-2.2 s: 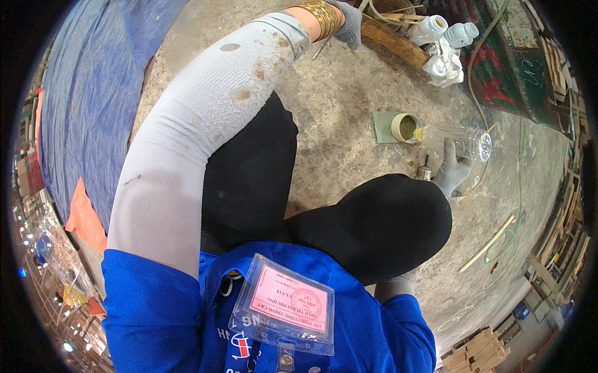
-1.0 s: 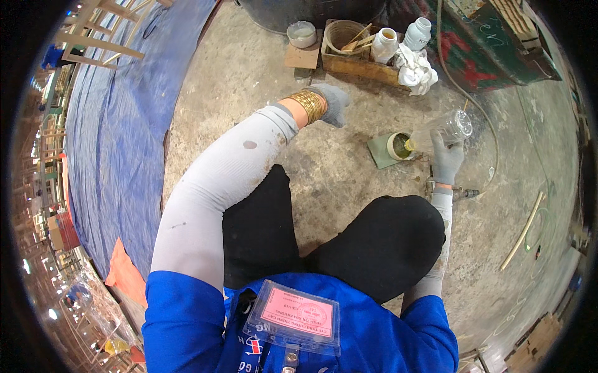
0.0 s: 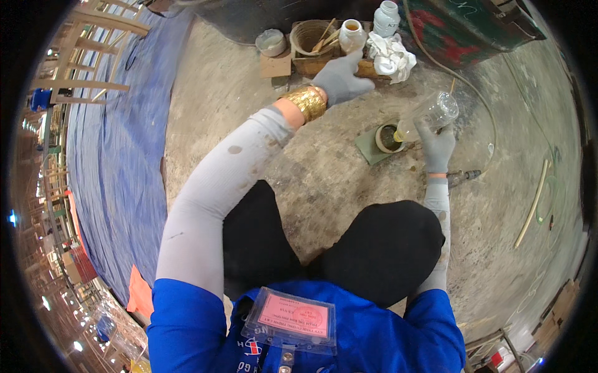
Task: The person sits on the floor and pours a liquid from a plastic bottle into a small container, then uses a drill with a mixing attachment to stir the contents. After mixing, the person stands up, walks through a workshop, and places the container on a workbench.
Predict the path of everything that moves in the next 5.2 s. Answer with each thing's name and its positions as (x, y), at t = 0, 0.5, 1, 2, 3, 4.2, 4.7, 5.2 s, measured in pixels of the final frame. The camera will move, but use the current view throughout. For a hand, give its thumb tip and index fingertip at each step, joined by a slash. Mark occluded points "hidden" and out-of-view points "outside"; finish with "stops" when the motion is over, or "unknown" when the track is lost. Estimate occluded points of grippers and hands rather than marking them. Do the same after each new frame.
clear plastic bottle with yellow neck: (428, 117) (430, 128) (432, 133) (427, 115) (441, 124) stops
white plastic bottle with printed label: (386, 20) (378, 13) (378, 17) (377, 99) (354, 125) (357, 121) (362, 125) (355, 122)
left hand: (373, 89)/(360, 59) (393, 27)/(355, 5) (401, 17)/(380, 4) (381, 123)/(378, 82) (356, 142)/(361, 119) (356, 137)/(362, 112) stops
right hand: (417, 118)/(433, 107) (419, 133)/(433, 120) (419, 138)/(435, 128) (416, 118)/(430, 110) (429, 125)/(441, 119) stops

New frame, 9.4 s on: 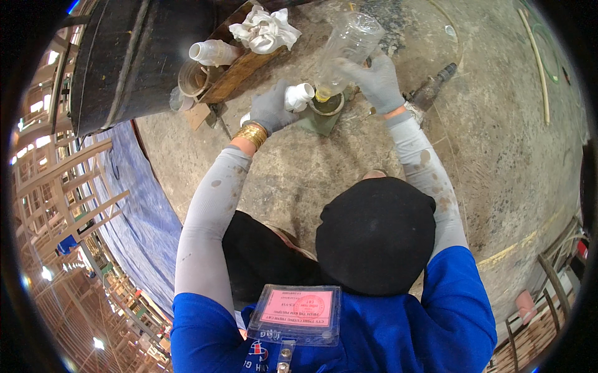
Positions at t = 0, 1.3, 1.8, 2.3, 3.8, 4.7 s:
clear plastic bottle with yellow neck: (348, 52) (279, 1) outside outside outside outside
white plastic bottle with printed label: (285, 104) (281, 91) (255, 73) (236, 55) (232, 8) (229, 10)
left hand: (302, 115)/(287, 92) (297, 107)/(291, 63) (267, 89)/(259, 40) (246, 59)/(227, 18) (220, 14)/outside outside
right hand: (339, 64)/(345, 46) outside (139, 54)/outside (133, 20)/outside outside (306, 21)/(307, 7)

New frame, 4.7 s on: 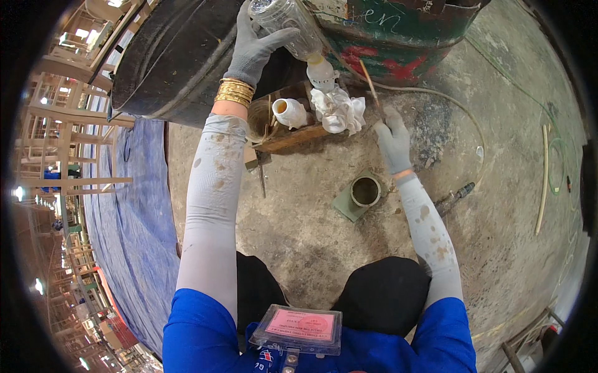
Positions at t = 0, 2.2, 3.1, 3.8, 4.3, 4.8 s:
clear plastic bottle with yellow neck: (291, 24) (296, 20) hidden (274, 64) stops
thin wooden stick: (373, 90) (388, 84) (388, 190) (347, 117) (323, 169) (251, 134)
metal pneumatic drill: (447, 202) (447, 202) (447, 202) (447, 202) (447, 202) (427, 217)
left hand: (296, 33)/outside (286, 18)/(239, 2) (344, 202)/(332, 192) (311, 193)/(311, 179) (353, 204)/(360, 207) (258, 167)/(260, 169)
right hand: (379, 121)/(383, 106) (379, 111)/(391, 100) (378, 219)/(389, 201) (359, 138)/(363, 132) (357, 205)/(356, 192) (441, 210)/(435, 192)

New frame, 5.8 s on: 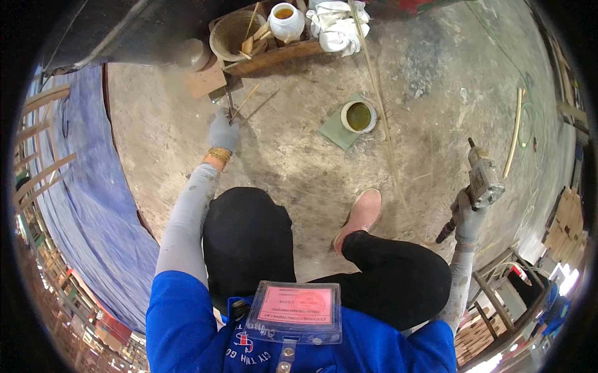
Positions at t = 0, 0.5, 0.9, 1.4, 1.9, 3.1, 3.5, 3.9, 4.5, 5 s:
thin wooden stick: (244, 103) (179, 115) (174, 117) (361, 106) (302, 113) (173, 138) (157, 158) (154, 154) (155, 147) (154, 144)
metal pneumatic drill: (482, 183) (449, 184) (441, 175) (444, 181) (430, 127) (428, 114) stops
metal mixing rod attachment: (230, 104) (197, 133) (204, 139) (380, 121) (320, 128) (169, 137) (150, 146) (148, 146) (152, 142) (150, 140)
left hand: (239, 117)/(229, 113) (194, 146)/(194, 146) (200, 154)/(202, 151) (382, 140)/(383, 144) (328, 148)/(323, 156) (207, 151)/(213, 158) (191, 164)/(193, 168) (184, 161)/(188, 165) (184, 158)/(187, 159) (182, 156)/(186, 160)
right hand: (461, 193)/(464, 192) (441, 200)/(446, 182) (431, 193)/(434, 180) (431, 197)/(434, 183) (443, 139)/(443, 122) outside (267, 7)/outside outside unknown

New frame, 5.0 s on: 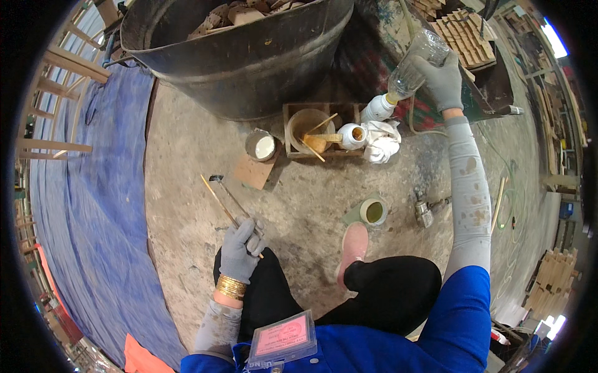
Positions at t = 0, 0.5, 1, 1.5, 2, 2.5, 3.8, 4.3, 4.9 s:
clear plastic bottle with yellow neck: (416, 65) (422, 72) (421, 74) (423, 80) (424, 84) (423, 84) (399, 70) stops
metal pneumatic drill: (426, 212) (426, 212) (426, 212) (426, 212) (426, 212) (426, 212) (426, 212) (429, 212) (455, 202)
metal mixing rod attachment: (235, 202) (231, 202) (231, 202) (234, 201) (240, 201) (239, 200) hidden (375, 228) (353, 215)
left hand: (246, 220)/(249, 225) (242, 219)/(247, 222) (242, 220)/(248, 225) (244, 220)/(252, 224) (251, 219)/(259, 224) (249, 219)/(258, 224) (311, 240)/(310, 240) (366, 243)/(359, 251) (349, 238)/(343, 246)
right hand: (415, 57)/(436, 50) (412, 68)/(449, 58) (416, 67)/(461, 58) (412, 75)/(465, 62) (417, 84)/(471, 68) (418, 86)/(464, 70) (451, 171)/(466, 161) (425, 215)/(431, 209) (406, 104)/(411, 108)

